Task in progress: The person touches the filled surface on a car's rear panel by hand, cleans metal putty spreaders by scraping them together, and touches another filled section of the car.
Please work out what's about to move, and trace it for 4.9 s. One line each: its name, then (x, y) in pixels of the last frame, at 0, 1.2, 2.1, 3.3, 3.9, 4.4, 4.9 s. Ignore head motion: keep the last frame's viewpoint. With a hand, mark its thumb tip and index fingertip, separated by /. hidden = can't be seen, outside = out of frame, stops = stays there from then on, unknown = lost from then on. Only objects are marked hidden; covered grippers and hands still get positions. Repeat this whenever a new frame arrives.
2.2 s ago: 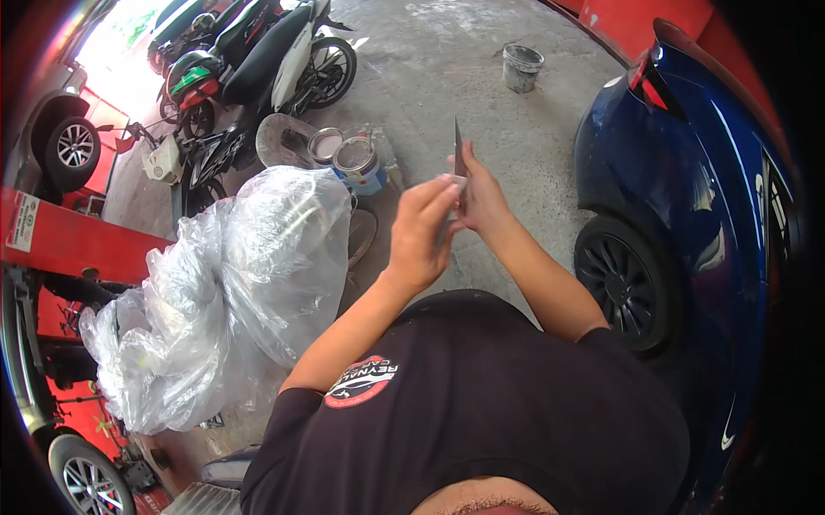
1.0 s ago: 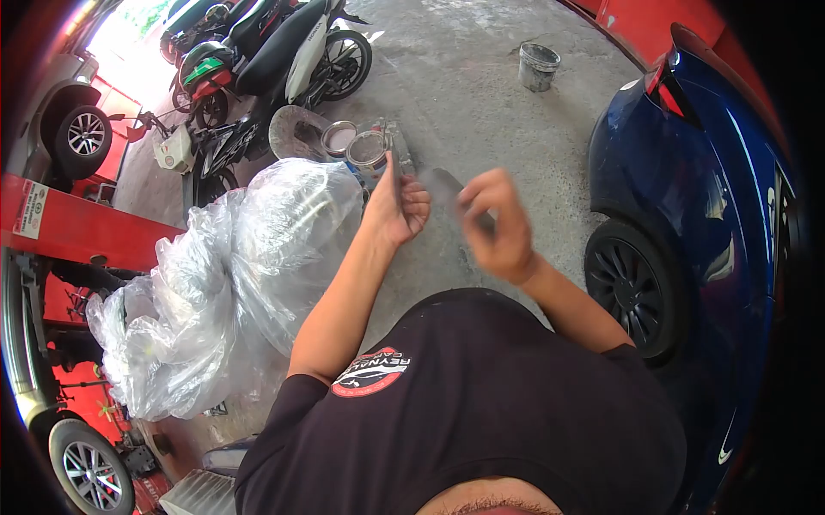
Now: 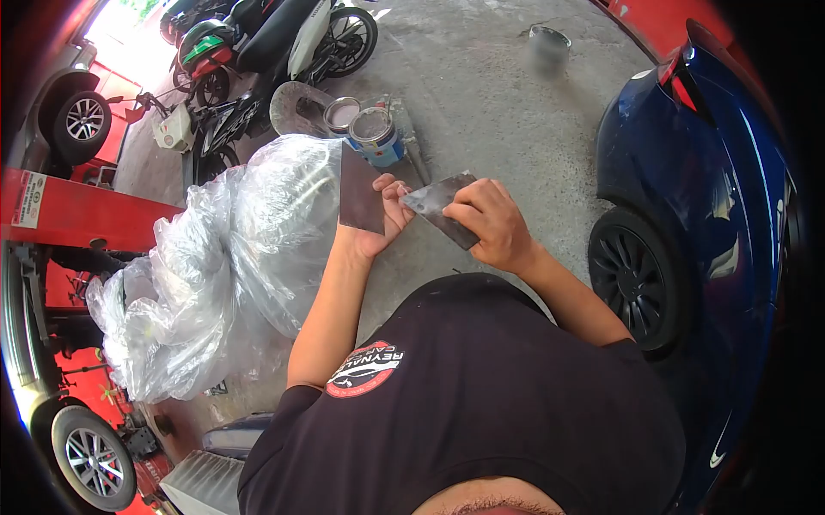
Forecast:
larger metal putty spreader: (443, 209) (450, 196) (450, 196) (480, 210) (516, 221) (378, 166) (364, 264)
smaller metal putty spreader: (360, 191) (367, 193) (370, 194) (412, 174) (382, 309) (412, 212) (372, 283)
left hand: (372, 174)/(374, 187) (373, 175)/(375, 190) (348, 158)/(376, 190) (399, 148)/(388, 165) (375, 290)/(381, 300) (384, 206)/(383, 205) (372, 284)/(355, 277)
right hand: (471, 226)/(454, 212) (478, 216)/(460, 198) (484, 210)/(464, 194) (505, 197)/(504, 185) (522, 218)/(527, 199) (423, 187)/(411, 184) (350, 227)/(346, 228)

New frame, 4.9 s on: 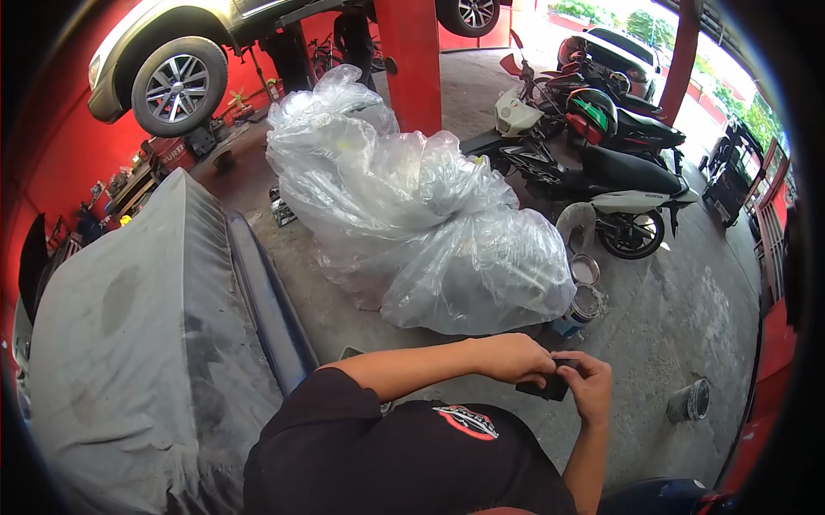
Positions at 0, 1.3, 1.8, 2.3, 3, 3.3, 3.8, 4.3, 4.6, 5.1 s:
larger metal putty spreader: (552, 376) (604, 306) (579, 267) (594, 217) (574, 378) (639, 382) (529, 396) (589, 348) (591, 345) (613, 341)
smaller metal putty spreader: (539, 386) (588, 354) (571, 317) (582, 285) (551, 387) (641, 348) (579, 330) (558, 350) (560, 352) (564, 360)
left hand: (539, 387)/(537, 372) (592, 332)/(578, 325) (569, 297)/(556, 293) (573, 257)/(567, 271) (579, 337)/(581, 351) (608, 351)/(618, 335) (585, 299)/(610, 297) (579, 316)/(595, 309) (578, 318)/(594, 313) (578, 325)/(593, 325)
right hand: (577, 357)/(572, 352) (603, 358)/(595, 362) (582, 419)/(589, 388) (559, 382)/(551, 381) (627, 370)/(638, 343) (601, 390)/(638, 364) (541, 411)/(540, 374) (575, 382)/(594, 334) (580, 375)/(597, 328) (582, 378)/(606, 331)

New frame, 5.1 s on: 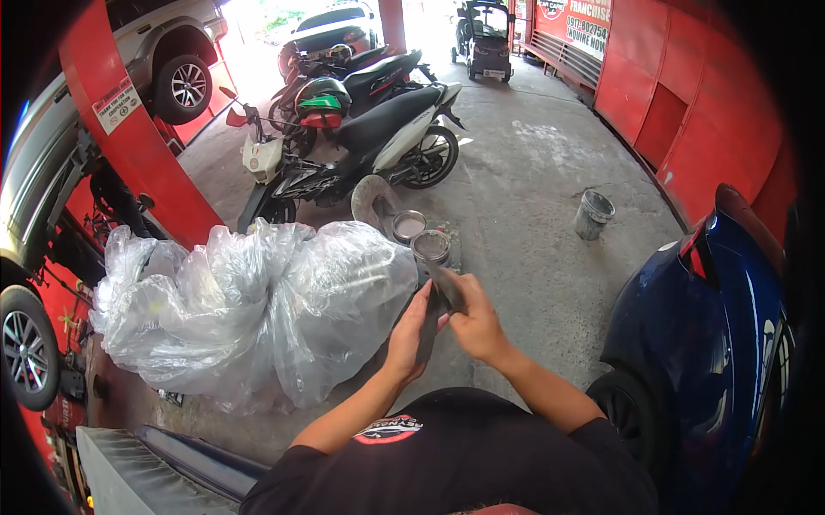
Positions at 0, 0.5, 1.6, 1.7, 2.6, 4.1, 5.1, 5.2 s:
larger metal putty spreader: (442, 283) (430, 334) (428, 339) (421, 355) (496, 331) (521, 275) (512, 279) (517, 284)
smaller metal putty spreader: (427, 328) (428, 295) (420, 299) (420, 301) (481, 300) (452, 291) (508, 320) (511, 319)
left hand: (407, 296)/(424, 279) (410, 293)/(432, 275) (411, 282)/(425, 260) (409, 283)/(421, 260) (488, 292)/(472, 262) (459, 280)/(442, 259) (508, 308)/(510, 300) (518, 311)/(515, 305)
right hand: (448, 331)/(424, 286) (450, 347)/(425, 304) (447, 343)/(428, 299) (439, 360)/(414, 327) (488, 311)/(466, 305) (525, 271)/(525, 257) (532, 284)/(523, 276) (539, 298)/(533, 295)

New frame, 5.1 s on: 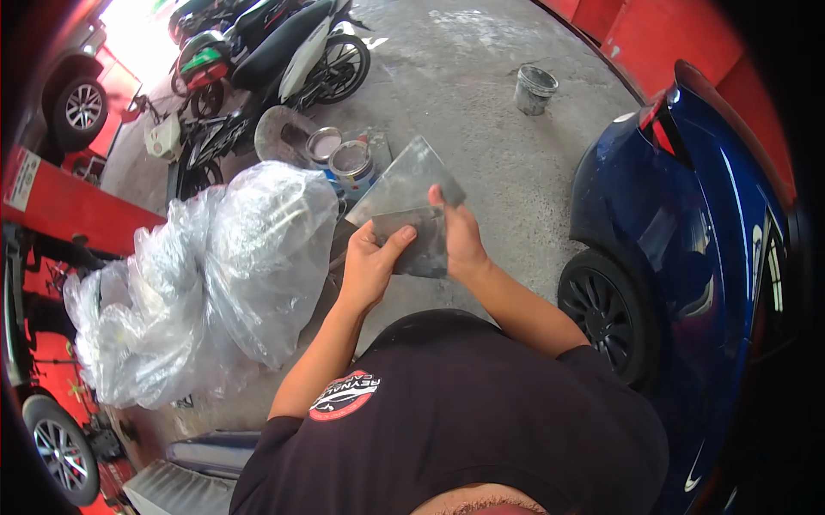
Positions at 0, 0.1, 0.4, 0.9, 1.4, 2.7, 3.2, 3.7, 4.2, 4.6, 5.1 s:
larger metal putty spreader: (407, 188) (419, 191) (477, 226) (479, 133) (481, 49) (472, 18) (513, 17) (514, 27) (514, 36) (525, 46) (585, 37)
smaller metal putty spreader: (411, 242) (418, 238) (466, 242) (473, 147) (476, 56) hidden (505, 14) hidden hidden hidden (581, 36)
left hand: (405, 229)/(410, 215) (423, 227)/(422, 218) (465, 252)/(452, 239) (477, 151)/(464, 146) (480, 56)/(471, 55) (477, 23)/(471, 23) (513, 16)/(507, 16) (495, 28)/(487, 27) (516, 37)/(508, 36) (529, 49)/(522, 47) (586, 37)/(581, 37)
right hand: (435, 188)/(423, 180) (455, 201)/(446, 198) (505, 183)/(496, 177) (522, 157)/(526, 163) (529, 158)/(522, 168) (604, 99)/(613, 107) (602, 100)/(610, 107) (585, 105)/(586, 107) (580, 83)/(576, 88) (592, 83)/(588, 89) (628, 81)/(624, 86)

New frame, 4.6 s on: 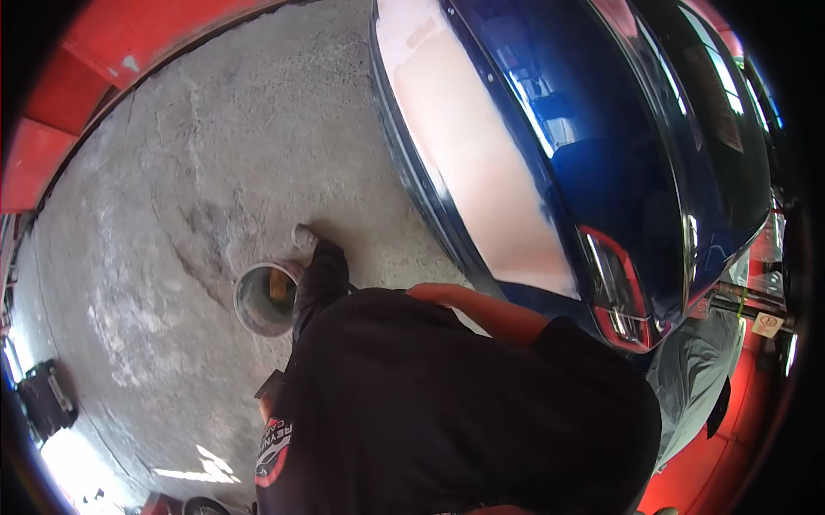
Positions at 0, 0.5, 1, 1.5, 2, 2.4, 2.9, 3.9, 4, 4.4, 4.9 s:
larger metal putty spreader: (271, 386) (165, 220) (215, 15) outside hidden hidden outside outside outside outside hidden
smaller metal putty spreader: hidden (171, 239) (206, 23) outside hidden outside outside outside outside outside outside
left hand: (282, 384)/(272, 388) (170, 223)/(164, 228) (159, 117)/(151, 119) unknown
right hand: (396, 298)/(401, 301) (353, 160)/(355, 171) (294, 46)/(294, 49) (301, 14)/(298, 40) (471, 83)/(472, 115) (473, 105)/(466, 137) (437, 57)/(432, 87) (449, 116)/(440, 146) (445, 106)/(436, 136) (348, 75)/(345, 92) (259, 31)/(262, 36)

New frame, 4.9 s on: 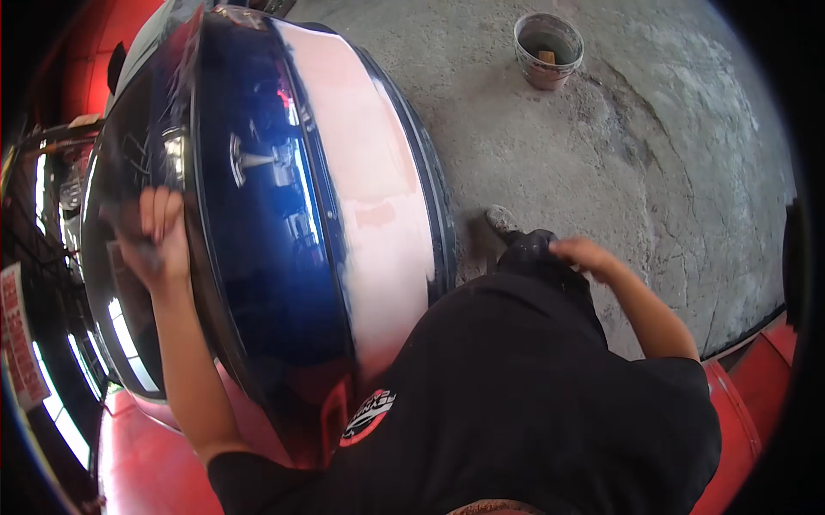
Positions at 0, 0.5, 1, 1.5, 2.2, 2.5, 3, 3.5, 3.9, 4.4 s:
larger metal putty spreader: (124, 219) (285, 381) (527, 356) hidden hidden hidden hidden hidden hidden hidden
smaller metal putty spreader: (139, 251) (270, 434) (518, 381) hidden hidden hidden hidden hidden hidden hidden
left hand: (112, 206)/(136, 234) (185, 462)/(188, 391) (496, 380)/(501, 369) unknown
right hand: (552, 246)/(550, 250) (645, 354)/(651, 332) (711, 385)/(715, 370) unknown

